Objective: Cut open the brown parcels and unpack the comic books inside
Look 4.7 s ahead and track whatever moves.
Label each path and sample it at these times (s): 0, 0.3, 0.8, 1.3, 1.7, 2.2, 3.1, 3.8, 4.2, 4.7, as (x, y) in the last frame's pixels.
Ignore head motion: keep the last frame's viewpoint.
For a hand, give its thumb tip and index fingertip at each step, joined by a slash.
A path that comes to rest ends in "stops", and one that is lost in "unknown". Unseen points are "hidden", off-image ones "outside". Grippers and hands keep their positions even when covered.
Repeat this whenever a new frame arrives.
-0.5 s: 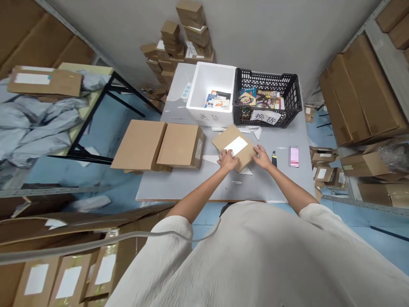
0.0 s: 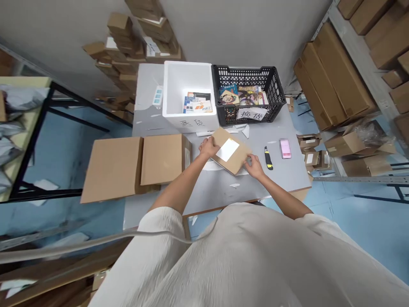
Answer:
small taped brown parcel with white labels: (229, 151) (232, 151) (236, 159) (236, 159) (236, 158) (234, 154) (237, 158) (237, 156) (237, 158) (238, 167)
left hand: (219, 148)/(216, 140) (220, 152)/(216, 143) (222, 166)/(216, 155) (223, 155)/(217, 145) (222, 150)/(213, 142) (217, 153)/(209, 147) (223, 159)/(214, 145) (220, 154)/(215, 149) (217, 157)/(213, 157) (222, 163)/(216, 151)
right hand: (244, 162)/(246, 154) (242, 161)/(247, 152) (249, 158)/(251, 148) (251, 152)/(253, 142) (251, 150)/(256, 138) (254, 147)/(257, 143) (251, 154)/(253, 140) (252, 150)/(256, 143) (255, 152)/(259, 154) (253, 159)/(253, 154)

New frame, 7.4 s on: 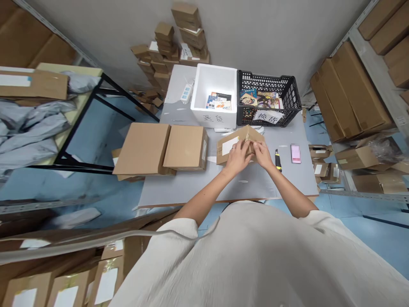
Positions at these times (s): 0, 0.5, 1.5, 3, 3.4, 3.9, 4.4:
small taped brown parcel with white labels: (240, 144) (236, 143) (260, 145) (234, 146) (240, 150) (248, 154) (246, 153)
left hand: (250, 155)/(250, 141) (230, 150)/(231, 142) (249, 156)/(251, 148) (219, 155)/(226, 146) (222, 160)/(228, 153) (229, 165)/(233, 157) (239, 164)/(241, 160)
right hand: (254, 143)/(249, 141) (243, 146)/(250, 141) (268, 152)/(271, 144) (250, 155)/(252, 149) (254, 158)/(258, 150) (260, 163)/(263, 154) (272, 160)/(271, 157)

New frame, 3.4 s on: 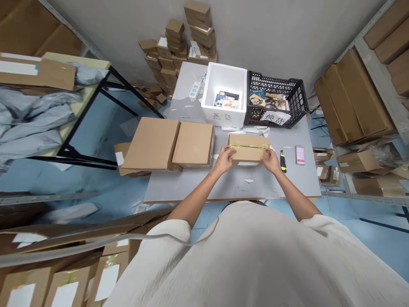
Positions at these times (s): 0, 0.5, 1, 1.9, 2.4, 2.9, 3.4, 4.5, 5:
black and yellow utility knife: (282, 161) (282, 161) (282, 157) (278, 159) (283, 152) (259, 148) (253, 150) stops
left hand: (230, 158)/(236, 151) (236, 163)/(240, 155) (246, 162)/(248, 159) stops
right hand: (261, 158)/(264, 150) (266, 162)/(269, 154) (278, 160)/(276, 157) (276, 165)/(277, 162) (283, 157)/(282, 154) (261, 151)/(258, 148) (251, 153)/(250, 151) stops

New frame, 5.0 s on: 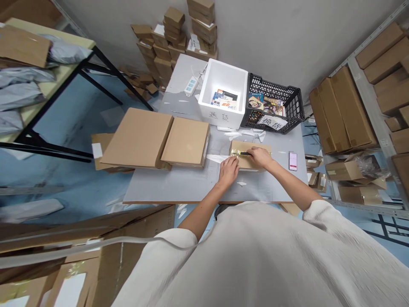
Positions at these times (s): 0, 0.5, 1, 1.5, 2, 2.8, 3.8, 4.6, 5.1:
black and yellow utility knife: (247, 153) (248, 154) (250, 154) (261, 156) (275, 157) (282, 159) (275, 158) (275, 161) (278, 167)
left hand: (237, 166)/(240, 162) (237, 166)/(240, 162) (237, 166)/(240, 162) (237, 166)/(239, 161) (239, 166)/(239, 158) (255, 169)/(258, 159) stops
right hand: (248, 155)/(248, 155) (249, 156)/(249, 155) (253, 157)/(252, 156) (264, 157)/(263, 158) (277, 159)/(276, 159) (284, 161)/(281, 161) (279, 160)/(275, 159) (276, 164)/(276, 166) (274, 166)/(277, 168)

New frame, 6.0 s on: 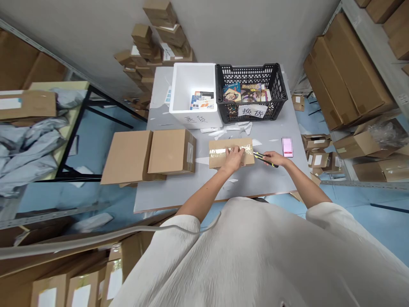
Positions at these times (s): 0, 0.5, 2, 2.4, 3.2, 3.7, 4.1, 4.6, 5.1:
black and yellow utility knife: (265, 159) (266, 152) (273, 146) (261, 146) (246, 143) (246, 157) (248, 142) (247, 141) (256, 147)
left hand: (243, 165)/(244, 153) (239, 152)/(242, 144) (238, 148)/(234, 140) (239, 151)/(234, 141) (230, 164)/(229, 159) (222, 157)/(226, 154) (239, 158)/(235, 149) (242, 170)/(243, 151) (225, 167)/(238, 152)
right hand: (258, 159)/(264, 162) (264, 152)/(265, 155) (270, 150)/(270, 143) (259, 149)/(259, 144) (246, 147)/(246, 142) (246, 161)/(246, 157) (246, 146)/(247, 143) (247, 144)/(249, 142) (254, 150)/(254, 149)

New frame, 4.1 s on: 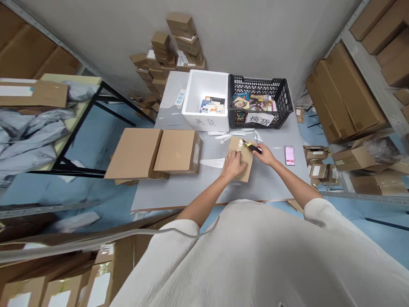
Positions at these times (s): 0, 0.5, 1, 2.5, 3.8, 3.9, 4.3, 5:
black and yellow utility knife: (254, 148) (253, 146) (261, 153) (262, 155) (265, 162) (264, 162) (269, 164) (264, 162)
left hand: (245, 162)/(241, 153) (247, 174)/(248, 156) (230, 170)/(244, 156) (246, 160)/(248, 157) (245, 162)/(248, 157) (245, 162)/(248, 157) (246, 161)/(249, 158) (244, 156)/(245, 146)
right hand: (252, 151)/(253, 149) (253, 150)/(254, 148) (259, 155)/(259, 155) (264, 156)/(264, 159) (263, 164)/(267, 167) (262, 164)/(266, 167) (265, 163)/(269, 166) (265, 166)/(262, 160)

